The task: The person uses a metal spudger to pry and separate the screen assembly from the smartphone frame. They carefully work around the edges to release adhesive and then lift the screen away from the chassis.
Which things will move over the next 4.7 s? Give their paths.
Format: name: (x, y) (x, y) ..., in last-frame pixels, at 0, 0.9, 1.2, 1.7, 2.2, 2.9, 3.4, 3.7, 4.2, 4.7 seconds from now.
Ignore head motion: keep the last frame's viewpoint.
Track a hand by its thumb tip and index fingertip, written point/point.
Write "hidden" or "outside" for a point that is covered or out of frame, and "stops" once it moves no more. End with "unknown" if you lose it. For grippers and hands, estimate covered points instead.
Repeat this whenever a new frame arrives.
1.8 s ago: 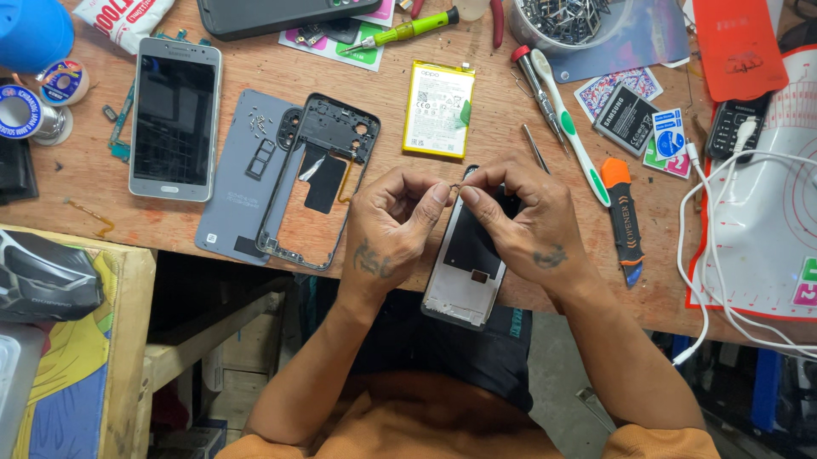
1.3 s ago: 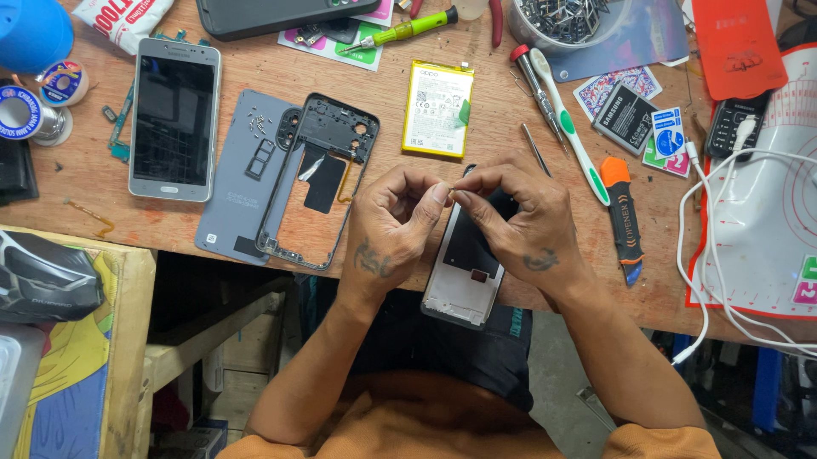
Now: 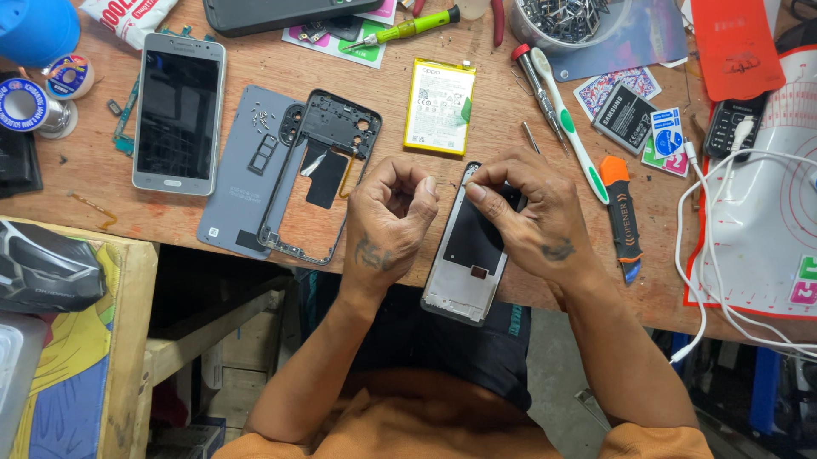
tiny dark sliver part: (463, 185) (442, 177) stops
tiny thin flex strip: hidden (426, 169) (428, 168) (443, 180) (444, 188) (449, 194) (453, 187) (455, 183) (466, 164) (467, 164)
left hand: (434, 181)/(433, 188) (422, 173)/(422, 179) (425, 174)/(424, 178) (439, 185)/(440, 185) (442, 193)/(442, 186) (444, 200)/(446, 190) (441, 196)/(442, 187) (439, 191)/(442, 183) (428, 185)/(431, 177) (454, 183)/(444, 148)
right hand: (469, 192)/(475, 186) (449, 178)/(451, 172) (456, 177)/(453, 172) (457, 193)/(456, 178) (451, 193)/(458, 181) (455, 197)/(455, 187) (460, 192)/(465, 183) (463, 188)/(467, 178) (472, 171)/(478, 164) (478, 175)/(473, 165)

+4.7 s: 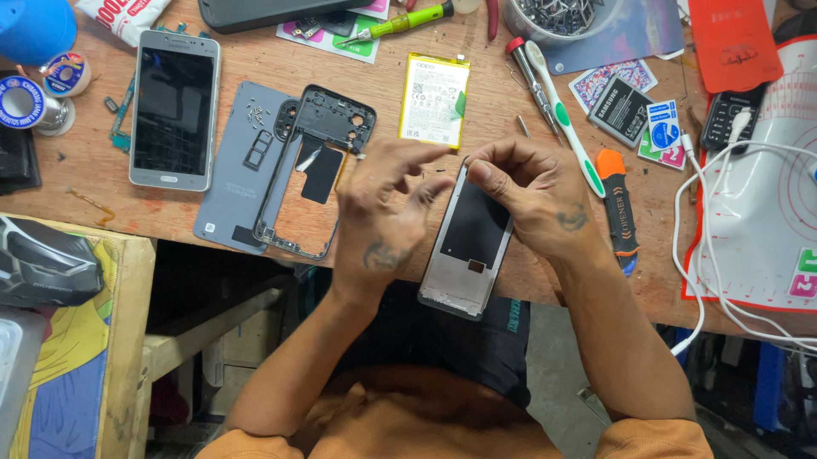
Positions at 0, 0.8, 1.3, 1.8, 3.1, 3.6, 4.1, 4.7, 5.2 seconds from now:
tiny thin flex strip: (465, 161) (463, 169) (464, 170) (465, 169) (464, 170) (460, 176) (455, 183) (463, 176) (458, 173)
left hand: (450, 178)/(440, 144) (458, 182)/(448, 179) (445, 187)/(438, 186) (430, 183)/(424, 182) (461, 180)/(464, 174) (460, 183)/(455, 180) (458, 190)/(446, 192) (416, 198)/(418, 208) (400, 240)/(392, 250)
right hand: (475, 171)/(470, 162) (481, 175)/(478, 166) (473, 175)/(473, 168) (471, 173)/(473, 166) (471, 177)/(476, 165) (465, 185)/(475, 174) (460, 189)/(470, 181) (467, 181)/(475, 176) (463, 176)/(470, 169)

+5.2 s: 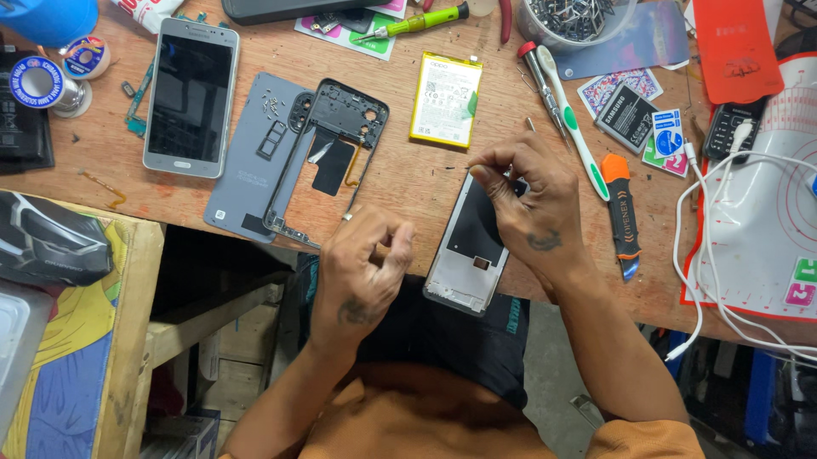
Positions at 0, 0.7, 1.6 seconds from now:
left hand: (410, 229)/(401, 239) (411, 295)/(401, 294) (430, 191)/(431, 166)

